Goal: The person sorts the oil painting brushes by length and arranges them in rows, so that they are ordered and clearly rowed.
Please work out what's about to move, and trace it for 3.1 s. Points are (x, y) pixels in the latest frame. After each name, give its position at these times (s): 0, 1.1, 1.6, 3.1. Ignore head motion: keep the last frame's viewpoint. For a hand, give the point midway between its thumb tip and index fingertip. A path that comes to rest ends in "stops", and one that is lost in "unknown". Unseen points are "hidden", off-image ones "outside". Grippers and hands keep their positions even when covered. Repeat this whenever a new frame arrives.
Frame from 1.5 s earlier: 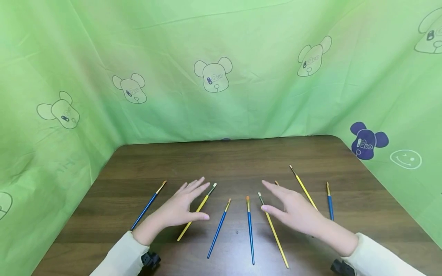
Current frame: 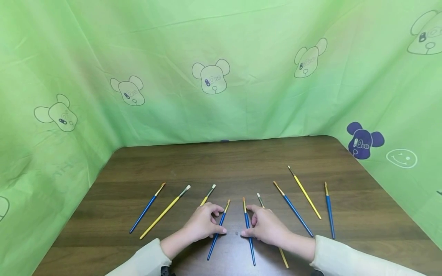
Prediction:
small blue paintbrush: (219, 228) (218, 228) (218, 226) (212, 212)
blue paintbrush: (249, 229) (250, 230) (251, 229) (253, 209)
left hand: (237, 222) (233, 221) (232, 220) (227, 204)
right hand: (255, 220) (258, 226) (259, 226) (260, 203)

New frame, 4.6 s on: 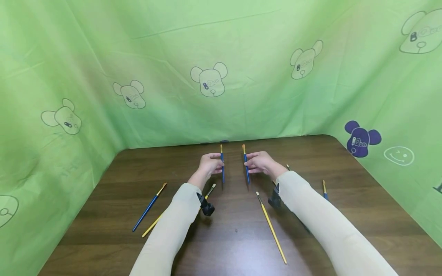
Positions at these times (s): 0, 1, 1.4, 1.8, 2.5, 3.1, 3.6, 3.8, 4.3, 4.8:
left hand: (235, 160) (240, 161) (241, 160) (241, 161) (242, 161) (242, 161) (243, 161) (244, 160) (240, 159) (219, 170)
right hand: (257, 160) (255, 160) (254, 160) (254, 161) (253, 160) (253, 159) (254, 159) (254, 158) (258, 152) (272, 158)

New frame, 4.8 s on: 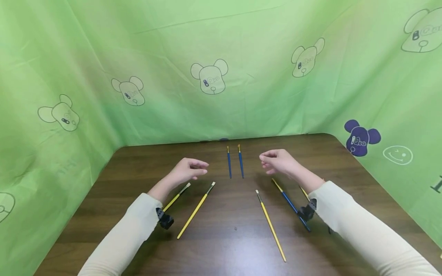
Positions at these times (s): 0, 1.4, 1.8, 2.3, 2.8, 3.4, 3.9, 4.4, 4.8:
left hand: (219, 169) (161, 193) (163, 196) (166, 198) (167, 199) (166, 200) (166, 199) stops
right hand: (272, 157) (301, 194) (300, 197) stops

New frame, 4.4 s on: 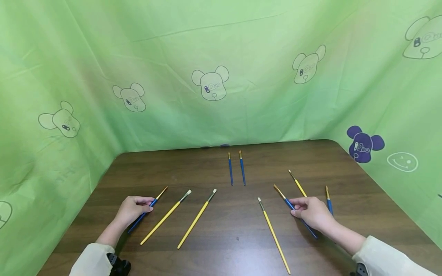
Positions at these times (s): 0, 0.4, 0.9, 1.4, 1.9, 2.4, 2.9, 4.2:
blue paintbrush: (148, 209) (149, 208) (154, 202) (167, 194) (186, 187) (202, 176) (213, 169) (219, 169)
blue paintbrush: (295, 211) (294, 210) (293, 202) (286, 193) (279, 183) (267, 173) (260, 167) (259, 166)
left hand: (165, 205) (165, 203) (170, 195) (183, 188) (200, 181) (216, 171) (226, 164) (231, 166)
right hand: (302, 207) (302, 207) (301, 198) (295, 188) (287, 179) (277, 169) (271, 165) (270, 164)

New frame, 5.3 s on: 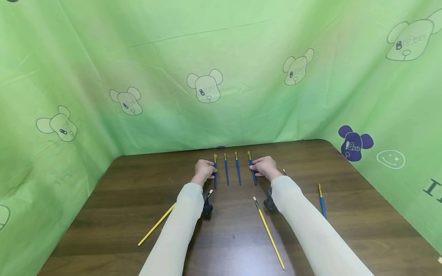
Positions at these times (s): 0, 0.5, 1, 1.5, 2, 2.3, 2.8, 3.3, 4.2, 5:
left hand: (227, 168) (227, 168) (227, 167) (227, 168) (227, 167) (227, 167) (227, 167) (224, 167) (211, 185) (188, 196)
right hand: (263, 165) (263, 165) (263, 165) (263, 164) (263, 164) (263, 164) (263, 164) (267, 162) (282, 171) (317, 181)

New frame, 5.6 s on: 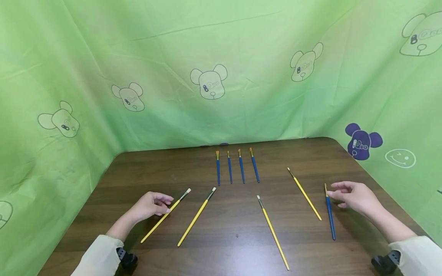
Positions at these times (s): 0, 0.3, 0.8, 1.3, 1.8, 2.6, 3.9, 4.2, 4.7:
large blue paintbrush: (330, 211) (330, 211) (330, 211) (329, 211) (333, 212) (328, 202) (276, 168) (268, 165) (268, 165)
right hand: (341, 190) (344, 194) (340, 195) (338, 196) (339, 197) (334, 187) (285, 156) (278, 155) (276, 156)

